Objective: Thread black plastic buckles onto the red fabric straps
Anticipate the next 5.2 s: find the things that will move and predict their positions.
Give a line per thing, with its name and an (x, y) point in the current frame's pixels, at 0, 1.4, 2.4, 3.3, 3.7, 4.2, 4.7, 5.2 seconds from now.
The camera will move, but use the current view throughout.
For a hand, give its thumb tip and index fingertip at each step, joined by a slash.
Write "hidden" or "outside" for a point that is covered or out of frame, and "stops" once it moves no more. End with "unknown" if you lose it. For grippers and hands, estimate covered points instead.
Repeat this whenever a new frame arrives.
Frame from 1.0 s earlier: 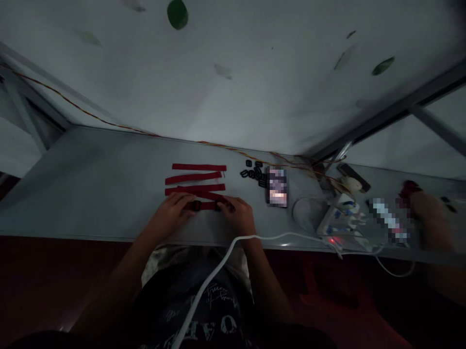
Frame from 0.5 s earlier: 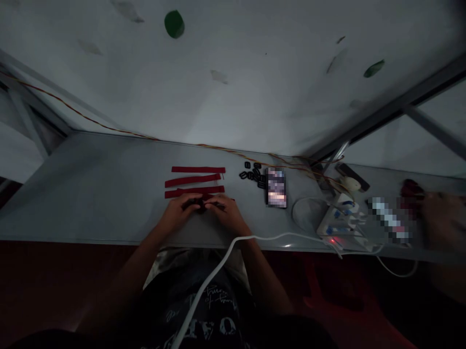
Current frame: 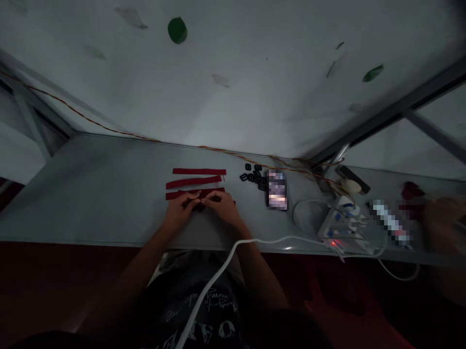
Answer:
left hand: (199, 200)/(199, 198) (204, 212)/(199, 206) (203, 211)/(203, 205) (204, 204)/(203, 199) stops

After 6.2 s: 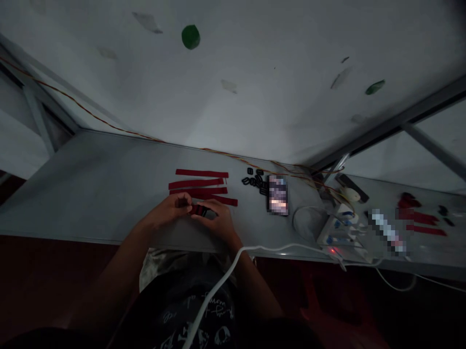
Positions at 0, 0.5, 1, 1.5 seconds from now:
red fabric strap with black buckles: (197, 208) (194, 202) (187, 208) (188, 212)
left hand: (195, 208)/(190, 206) (186, 206)/(194, 202) (175, 205)/(183, 208) (173, 216)/(182, 210)
right hand: (192, 217)/(194, 204) (197, 206)/(199, 201) (190, 213)/(191, 212) (194, 219)/(191, 207)

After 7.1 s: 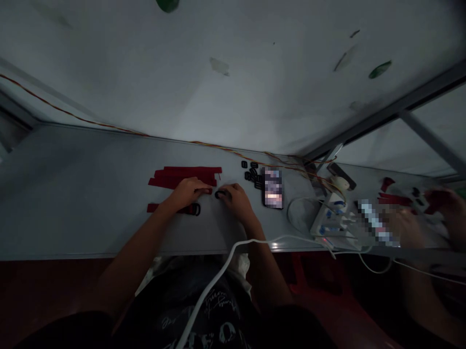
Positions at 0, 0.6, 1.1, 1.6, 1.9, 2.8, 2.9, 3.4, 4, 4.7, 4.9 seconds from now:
red fabric strap: (179, 185) (181, 185) (185, 186) (188, 187) (192, 189) (195, 189) (195, 189) (195, 189) (196, 191) stops
black plastic buckle: (219, 194) (215, 186) (211, 189) (211, 190) (220, 189) (230, 199) stops
black plastic buckle: (244, 165) (244, 165) (244, 165) (244, 165) (244, 165) (244, 165) (244, 165) (241, 162) (158, 181) (177, 188) (177, 188)
left hand: (208, 190)/(213, 189) (208, 187)/(209, 186) (209, 189)/(209, 188) (209, 193)/(204, 188) (204, 190)/(204, 187) (156, 186)/(157, 185) (157, 185)/(157, 185) (160, 185)/(159, 185) (160, 183)/(159, 176) (179, 184)/(182, 181) (178, 184)/(182, 182)
right hand: (219, 195)/(219, 190) (215, 187)/(215, 188) (213, 192)/(213, 189) (208, 192)/(209, 193) (219, 189)/(219, 185) (253, 168)/(254, 166) (251, 166)/(252, 164) (236, 163)/(237, 163) (177, 191)/(178, 185) (183, 189)/(181, 186) (184, 190)/(181, 187)

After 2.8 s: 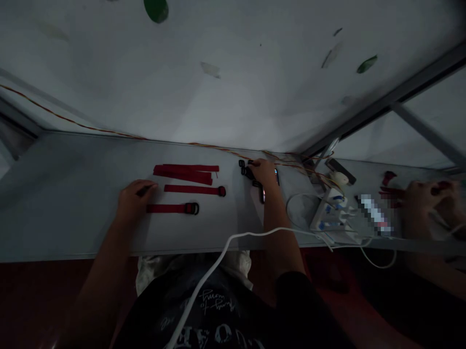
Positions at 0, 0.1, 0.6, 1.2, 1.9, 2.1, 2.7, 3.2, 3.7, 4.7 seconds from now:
black plastic buckle: (242, 163) (242, 163) (238, 161) (156, 183) (175, 188) (174, 188) (179, 184) (184, 184) (182, 185) hidden
left hand: (155, 187)/(156, 187) (156, 187)/(156, 186) (159, 186)/(158, 186) (159, 184)/(158, 178) (176, 185)/(180, 182) (176, 184)/(180, 183) (184, 184)/(182, 176) (185, 183)/(188, 180) (184, 185)/(182, 181) (186, 193)/(190, 185)
right hand: (250, 167)/(251, 165) (248, 165)/(249, 163) (233, 163)/(234, 162) (176, 192)/(177, 186) (181, 189)/(179, 186) (182, 190)/(179, 187) (181, 185)/(181, 183) (188, 184)/(189, 184) (182, 187)/(185, 180) (196, 191)/(192, 187)

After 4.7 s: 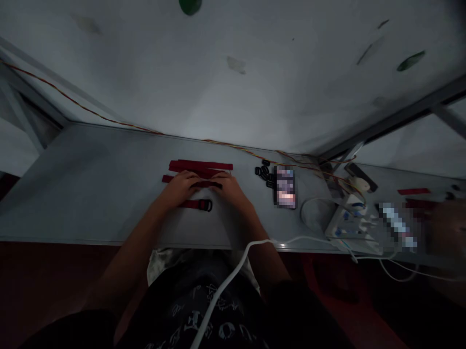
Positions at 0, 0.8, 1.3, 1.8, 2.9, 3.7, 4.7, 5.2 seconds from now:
left hand: (199, 189)/(204, 181) (200, 184)/(201, 179) (196, 176)/(198, 174) (198, 182)/(199, 180) (194, 179)/(196, 181) (197, 179)/(194, 169) (194, 177)/(193, 169) (189, 177)/(194, 168)
right hand: (209, 187)/(205, 183) (201, 187)/(204, 182) (197, 178)/(201, 179) (201, 177)/(205, 176) (200, 180)/(201, 180) (203, 172)/(203, 172) (202, 176)/(194, 171) (198, 180)/(191, 175)

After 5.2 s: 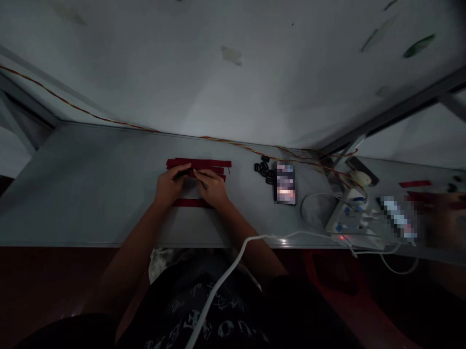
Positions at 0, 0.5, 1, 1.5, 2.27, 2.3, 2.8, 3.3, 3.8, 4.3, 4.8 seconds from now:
left hand: (186, 175)/(191, 166) (189, 177)/(194, 171) (191, 177)/(195, 171) (194, 176)/(195, 172) (192, 179)/(194, 171) (192, 179)/(194, 172) (190, 178)/(185, 181) (189, 176)/(185, 182) (194, 176)/(192, 166) (190, 174)/(190, 172) (191, 174)/(194, 172)
right hand: (196, 179)/(189, 173) (195, 175)/(192, 173) (195, 174)/(198, 173) (194, 173)/(195, 171) (194, 182)/(193, 173) (194, 182)/(193, 173) (193, 178)/(193, 171) (194, 174)/(195, 170) (198, 172)/(198, 164) (196, 174)/(193, 169) (196, 174)/(193, 171)

